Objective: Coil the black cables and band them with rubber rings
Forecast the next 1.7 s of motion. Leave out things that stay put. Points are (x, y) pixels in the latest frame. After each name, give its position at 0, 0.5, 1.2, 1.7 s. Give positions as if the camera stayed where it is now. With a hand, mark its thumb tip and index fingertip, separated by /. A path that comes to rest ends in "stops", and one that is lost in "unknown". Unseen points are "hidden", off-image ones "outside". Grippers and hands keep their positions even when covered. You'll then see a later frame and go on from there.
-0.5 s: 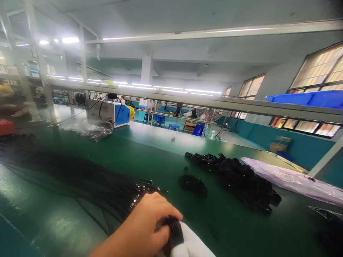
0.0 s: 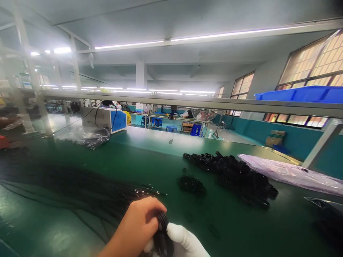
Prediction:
black cable: (163, 234) (162, 230) (159, 228) (158, 231)
left hand: (154, 218)/(167, 213) (161, 216)/(163, 208) (163, 234)/(157, 236) (147, 228)/(159, 218)
right hand: (168, 225)/(149, 238) (162, 219)/(153, 208) (160, 249)/(149, 232) (157, 253)/(149, 229)

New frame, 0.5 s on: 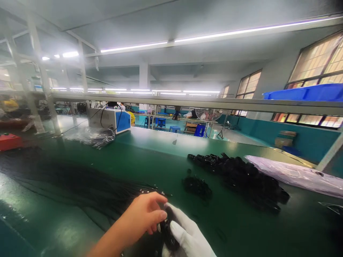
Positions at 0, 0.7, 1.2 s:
left hand: (167, 216)/(169, 208) (169, 234)/(163, 236) (153, 228)/(165, 218)
right hand: (168, 219)/(159, 208) (167, 249)/(156, 231) (164, 253)/(155, 229)

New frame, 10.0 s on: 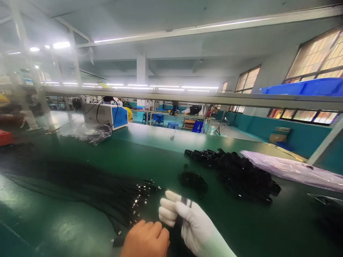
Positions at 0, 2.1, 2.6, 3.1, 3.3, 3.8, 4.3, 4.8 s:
black cable: (180, 223) hidden (163, 243) (161, 237) (163, 239) (158, 242) (158, 241) (199, 204)

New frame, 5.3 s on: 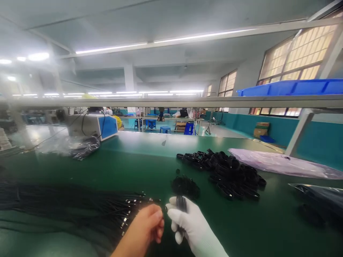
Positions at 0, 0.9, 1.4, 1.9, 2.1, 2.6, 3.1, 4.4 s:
black cable: (182, 211) (173, 231) (157, 242) (165, 247) (170, 239) (162, 240) (157, 236) (150, 235)
black rubber ring: (163, 211) (150, 239) (161, 237) (155, 238) (153, 239) hidden hidden hidden
left hand: (164, 210)/(160, 219) outside/(149, 250) outside/(163, 230) outside (149, 235)/(151, 236) (149, 235)/(168, 225) (146, 222)/(158, 218) (144, 228)/(148, 228)
right hand: (169, 208)/(172, 201) (170, 221)/(159, 219) outside/(146, 231) outside/(148, 240) (161, 243)/(155, 228) (154, 252)/(150, 238) (161, 217)/(142, 238) (150, 250)/(144, 232)

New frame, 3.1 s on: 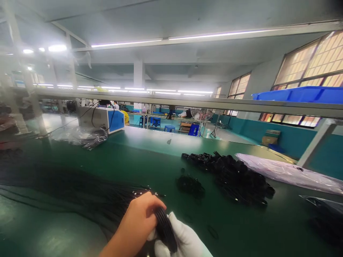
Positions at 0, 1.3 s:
black cable: (165, 228) (158, 227)
left hand: (155, 214)/(166, 212) (152, 219)/(155, 220)
right hand: (170, 211)/(151, 228) (160, 239)/(153, 223)

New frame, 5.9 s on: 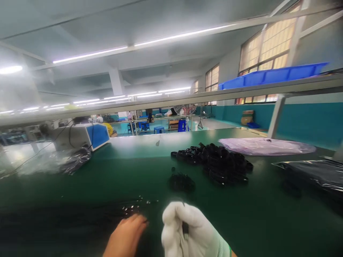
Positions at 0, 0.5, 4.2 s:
black cable: (185, 227) (163, 255) (150, 252)
right hand: (178, 206)/(165, 223) (163, 220)/(148, 232) (140, 244)/(137, 239)

